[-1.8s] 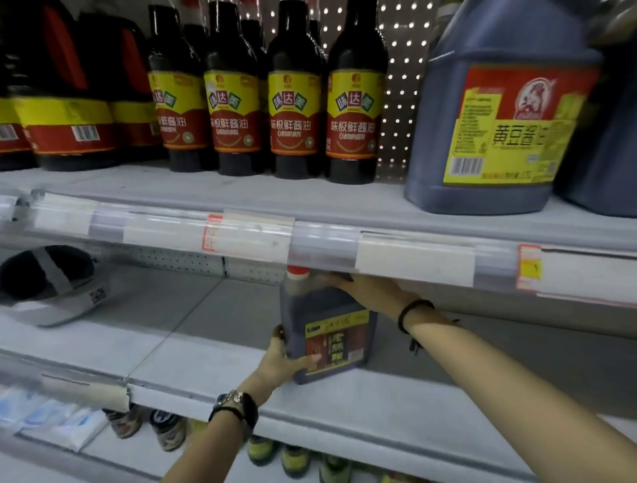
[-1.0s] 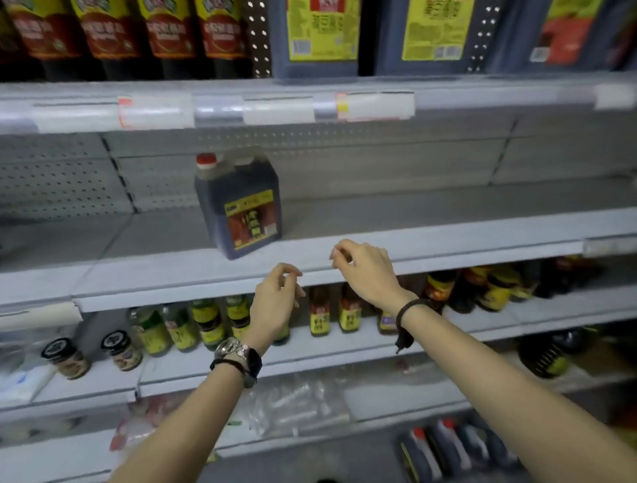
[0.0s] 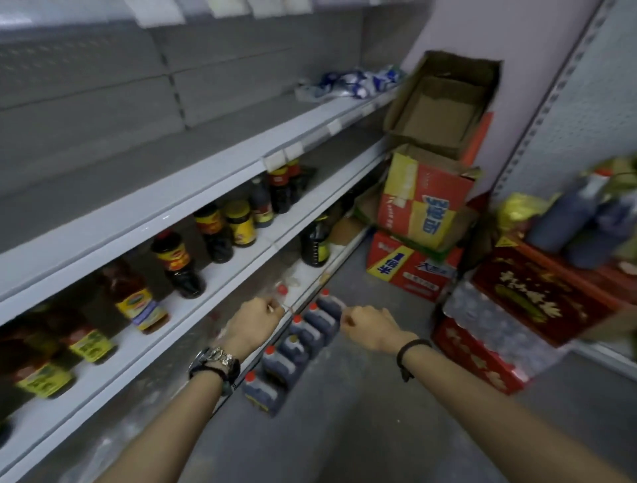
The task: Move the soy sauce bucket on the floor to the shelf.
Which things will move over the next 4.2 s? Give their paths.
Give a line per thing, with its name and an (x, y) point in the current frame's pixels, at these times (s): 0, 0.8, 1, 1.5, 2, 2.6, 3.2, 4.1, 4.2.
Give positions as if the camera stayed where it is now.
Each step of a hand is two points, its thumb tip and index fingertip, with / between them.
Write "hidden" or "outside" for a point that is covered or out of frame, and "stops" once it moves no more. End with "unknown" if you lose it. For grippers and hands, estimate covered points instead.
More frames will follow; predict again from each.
red-capped jug with brown and yellow label: (565, 216) (565, 216) (565, 216) (565, 216) (562, 213) (565, 211) (565, 184) (561, 137) (556, 128)
left hand: (280, 307)/(273, 319) (411, 210)/(409, 216) (436, 183)/(433, 189) (494, 167)/(488, 175) (524, 166)/(522, 170) (545, 181)/(541, 185) (524, 167)/(517, 186) (517, 139)/(529, 139) (511, 131)/(524, 133)
right hand: (345, 317)/(349, 330) (453, 245)/(454, 254) (486, 222)/(487, 229) (567, 182)/(589, 180) (576, 181)/(608, 181) (578, 182)/(600, 178) (578, 152)/(595, 143) (600, 78)/(598, 74) (596, 71)/(592, 65)

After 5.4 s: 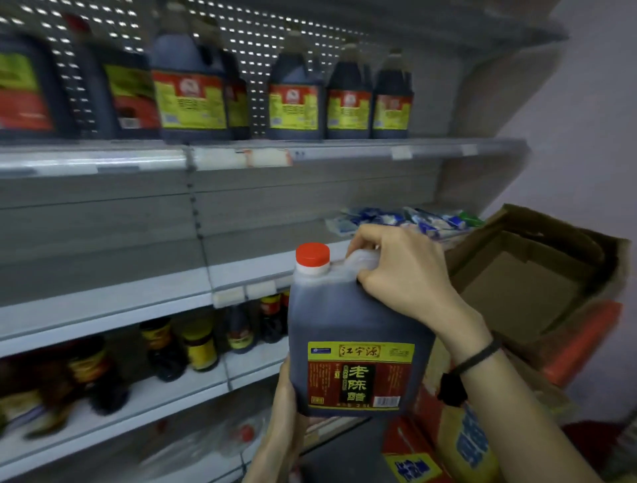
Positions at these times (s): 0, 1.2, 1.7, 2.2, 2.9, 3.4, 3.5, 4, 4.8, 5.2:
red-capped jug with brown and yellow label: (356, 337) outside outside outside outside outside outside outside hidden hidden
right hand: (364, 261)/(348, 250) outside outside outside outside outside outside outside (80, 399)/(68, 404) outside

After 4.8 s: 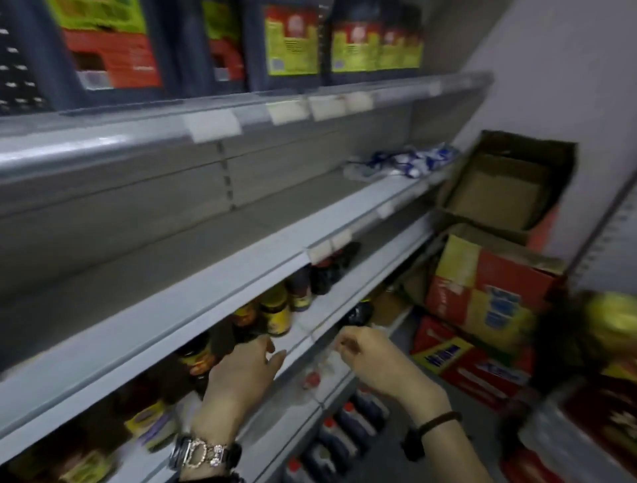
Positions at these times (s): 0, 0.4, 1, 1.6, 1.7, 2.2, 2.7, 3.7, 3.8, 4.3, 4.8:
gold-capped jug with green and yellow label: hidden outside outside outside outside outside outside outside outside (563, 236) (536, 263)
left hand: (287, 345)/(278, 349) (444, 334)/(433, 337) (602, 310)/(588, 310) outside outside outside outside (630, 235)/outside (604, 239)/(632, 234) (516, 245)/(536, 241) (490, 295)/(523, 290)
right hand: (340, 345)/(331, 353) (516, 349)/(506, 353) outside outside outside outside outside outside outside (631, 158)/outside outside

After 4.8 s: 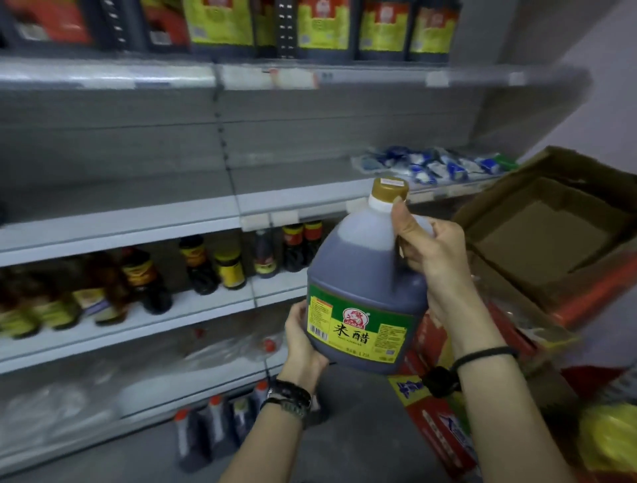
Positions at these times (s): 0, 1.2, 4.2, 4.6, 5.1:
gold-capped jug with green and yellow label: (366, 287) (15, 281) (82, 185) (86, 187) (74, 178)
left hand: (311, 302)/(327, 305) outside (64, 200)/(58, 191) (63, 204)/(53, 202) (52, 198)/(40, 183)
right hand: (392, 201)/(426, 248) outside (58, 135)/(59, 146) (77, 141)/(75, 147) (75, 164)/(78, 149)

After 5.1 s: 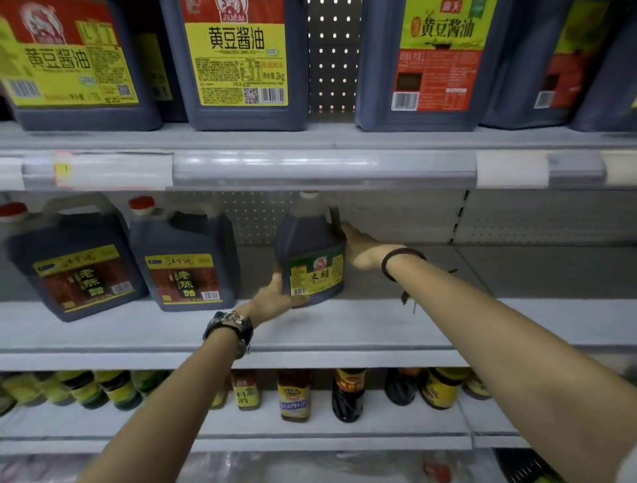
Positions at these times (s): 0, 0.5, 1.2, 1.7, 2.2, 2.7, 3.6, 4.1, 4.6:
left hand: (315, 297)/(292, 266) (367, 358)/(358, 334) outside outside outside outside outside outside outside
right hand: (337, 250)/(335, 227) (383, 331)/(377, 329) outside outside outside outside outside outside outside

